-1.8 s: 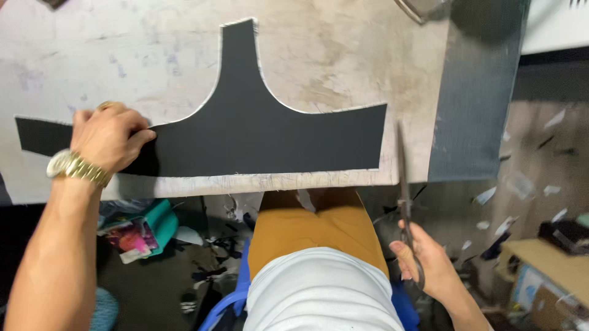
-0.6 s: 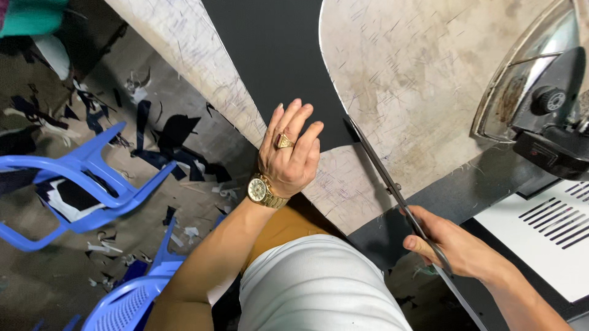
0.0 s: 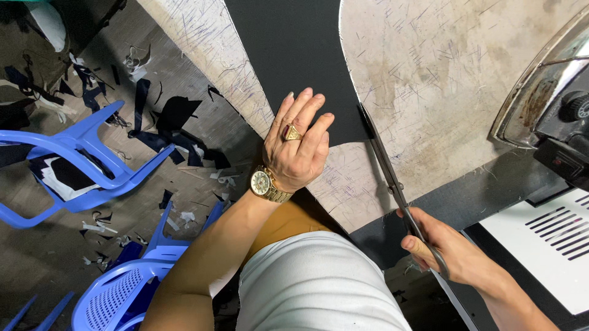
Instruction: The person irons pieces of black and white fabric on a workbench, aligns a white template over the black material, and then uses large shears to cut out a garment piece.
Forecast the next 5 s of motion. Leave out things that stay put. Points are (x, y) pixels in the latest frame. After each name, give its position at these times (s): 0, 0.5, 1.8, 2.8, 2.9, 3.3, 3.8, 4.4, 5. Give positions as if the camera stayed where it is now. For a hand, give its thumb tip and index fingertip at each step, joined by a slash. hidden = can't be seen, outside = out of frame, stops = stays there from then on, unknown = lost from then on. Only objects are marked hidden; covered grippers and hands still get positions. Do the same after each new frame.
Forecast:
black curved fabric piece with white backing: (290, 39) (288, 34) (283, 13) outside stops
large tailor's shears: (396, 187) (392, 177) (377, 148) (376, 152) (407, 216) (391, 202) (359, 29) outside outside
left hand: (324, 134)/(330, 115) (321, 134)/(330, 114) (320, 128)/(330, 111) (511, 194)/(552, 172) (493, 161)/(531, 141) outside outside unknown
right hand: (402, 241)/(394, 227) (400, 236)/(390, 219) (375, 211)/(369, 196) (377, 237)/(381, 211) (381, 244)/(387, 214) (363, 233)/(388, 210) (341, 116)/(349, 95) outside outside

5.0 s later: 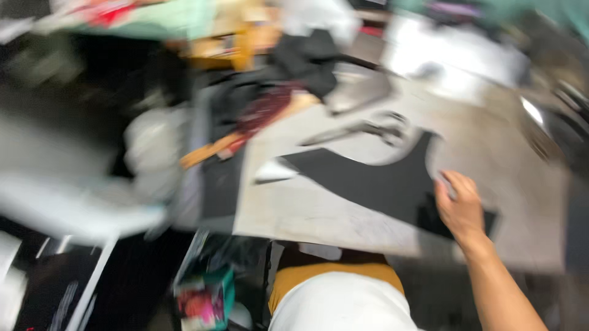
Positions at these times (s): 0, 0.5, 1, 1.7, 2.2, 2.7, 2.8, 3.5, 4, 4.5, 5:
large tailor's shears: (361, 129) (361, 129) (361, 129) (361, 129) (361, 129) (361, 129) (361, 129) (361, 129) (361, 129) (355, 128) (426, 141)
steam iron: (552, 129) (552, 129) (560, 141) outside (523, 146) (526, 144) (526, 144) (527, 140) (550, 141) stops
rectangular white-faced black fabric piece: (120, 212) (278, 126) (496, 162) (503, 146) (473, 142) (482, 144) (483, 145) (488, 148) (484, 144) stops
right hand: (438, 182)/(440, 173) outside outside outside (564, 113)/(567, 129) (567, 106)/(578, 119) (566, 107)/(579, 118) (567, 108)/(582, 118) outside (394, 137)/(390, 132) (449, 169)/(451, 159)

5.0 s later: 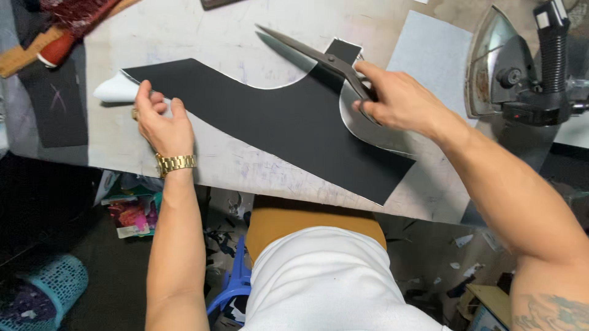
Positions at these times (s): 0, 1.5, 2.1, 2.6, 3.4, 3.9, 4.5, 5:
black curved fabric piece with white backing: (299, 124) (282, 131) (289, 132) (286, 128) (276, 122) (266, 109) stops
large tailor's shears: (333, 63) (405, 164) (401, 163) (397, 167) (384, 169) (383, 171) (370, 174) (361, 174)
left hand: (174, 103)/(144, 83) (365, 173)/(369, 166) (366, 171)/(367, 164) (361, 175)/(366, 166) (354, 182)/(358, 174) (350, 154)/(332, 145) (339, 155)/(332, 155) (330, 158)/(328, 158)
right hand: (356, 107)/(363, 92) (436, 191)/(435, 189) (430, 188)/(424, 187) (427, 193)/(427, 194) (405, 200)/(411, 200) (406, 205)/(417, 209) (383, 210)/(392, 212) (372, 211)/(382, 216)

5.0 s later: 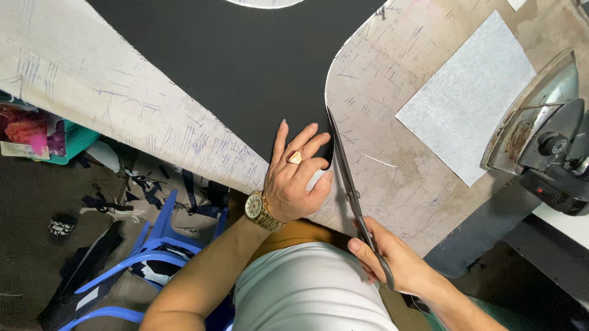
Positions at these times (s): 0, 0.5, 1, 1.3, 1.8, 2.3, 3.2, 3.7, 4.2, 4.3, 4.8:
black curved fabric piece with white backing: (253, 64) (252, 67) (241, 52) (241, 55) (249, 55) (249, 57) (247, 52) (243, 48) (242, 38) (250, 19) (249, 19)
large tailor's shears: (352, 195) (341, 194) (340, 201) (337, 202) (342, 196) (333, 192) (312, 186) (305, 177) (293, 176) stops
left hand: (327, 168)/(324, 167) (323, 169)/(321, 169) (285, 137)/(293, 110) (321, 149)/(315, 120) (323, 146)/(318, 120) (322, 146)/(319, 123) (306, 134)/(301, 135) (299, 129)/(295, 131) (284, 112)/(282, 111) (280, 89)/(276, 86) (311, 96)/(317, 71)
right hand: (350, 242)/(356, 246) (331, 239)/(338, 245) (334, 244)/(333, 247) (330, 242)/(326, 247) (338, 242)/(335, 243) (320, 234)/(327, 244) (289, 225)/(299, 236) (283, 217)/(282, 218) (265, 211)/(267, 216) (264, 208)/(264, 214) (266, 210)/(257, 206)

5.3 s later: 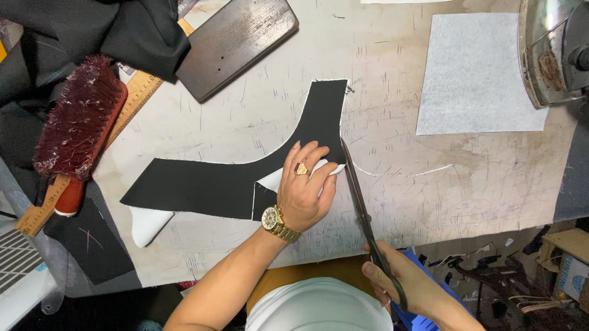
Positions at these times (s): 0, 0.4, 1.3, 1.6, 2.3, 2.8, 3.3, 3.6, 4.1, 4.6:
black curved fabric piece with white backing: (276, 165) (277, 164) (272, 165) (269, 166) (261, 167) (255, 168) (255, 166) (255, 165) (251, 168) (161, 191)
large tailor's shears: (364, 219) (362, 216) (345, 212) (340, 210) (334, 198) (331, 185) (333, 180) (334, 169) (352, 188) (416, 214)
red bristle brush: (80, 124) (80, 124) (80, 124) (80, 124) (80, 124) (80, 124) (80, 124) (80, 124) (80, 124) (95, 117)
left hand: (331, 173)/(333, 167) (330, 174)/(334, 170) (328, 170)/(324, 170) (327, 168)/(322, 170) (318, 161)/(314, 163) (316, 161)/(313, 162) (315, 160)/(312, 162) (315, 160)/(311, 162) (224, 172)/(220, 171) (88, 182)/(68, 180)
right hand: (362, 263)/(357, 257) (356, 259)/(356, 257) (335, 256)/(334, 249) (321, 249)/(325, 243) (315, 240)/(314, 232) (306, 223)/(309, 220) (311, 217)/(312, 211) (306, 204)/(310, 202) (353, 235)/(333, 214) (400, 256)/(391, 241)

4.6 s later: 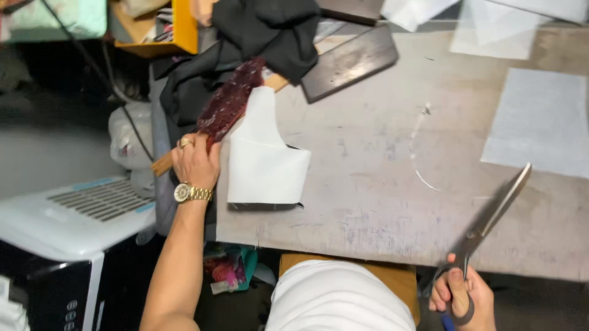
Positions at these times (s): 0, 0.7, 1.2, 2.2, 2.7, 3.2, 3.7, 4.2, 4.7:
large tailor's shears: (473, 237) outside outside outside outside outside stops
red bristle brush: (230, 103) (438, 200) (513, 255) (486, 273) (400, 109) (396, 114) stops
long dark wooden block: (350, 63) (350, 63) (350, 63) (350, 63) (350, 63) (381, 54) (558, 140) outside (515, 111)
left hand: (215, 144)/(204, 139) (405, 228)/(390, 228) (470, 274)/(455, 266) (459, 290)/(431, 280) (368, 131)/(364, 119) (374, 84)/(363, 52) (518, 163)/(548, 137) outside (500, 142)/(507, 116)
right hand: (452, 269)/(444, 256) outside/(556, 317) outside outside outside outside outside outside outside

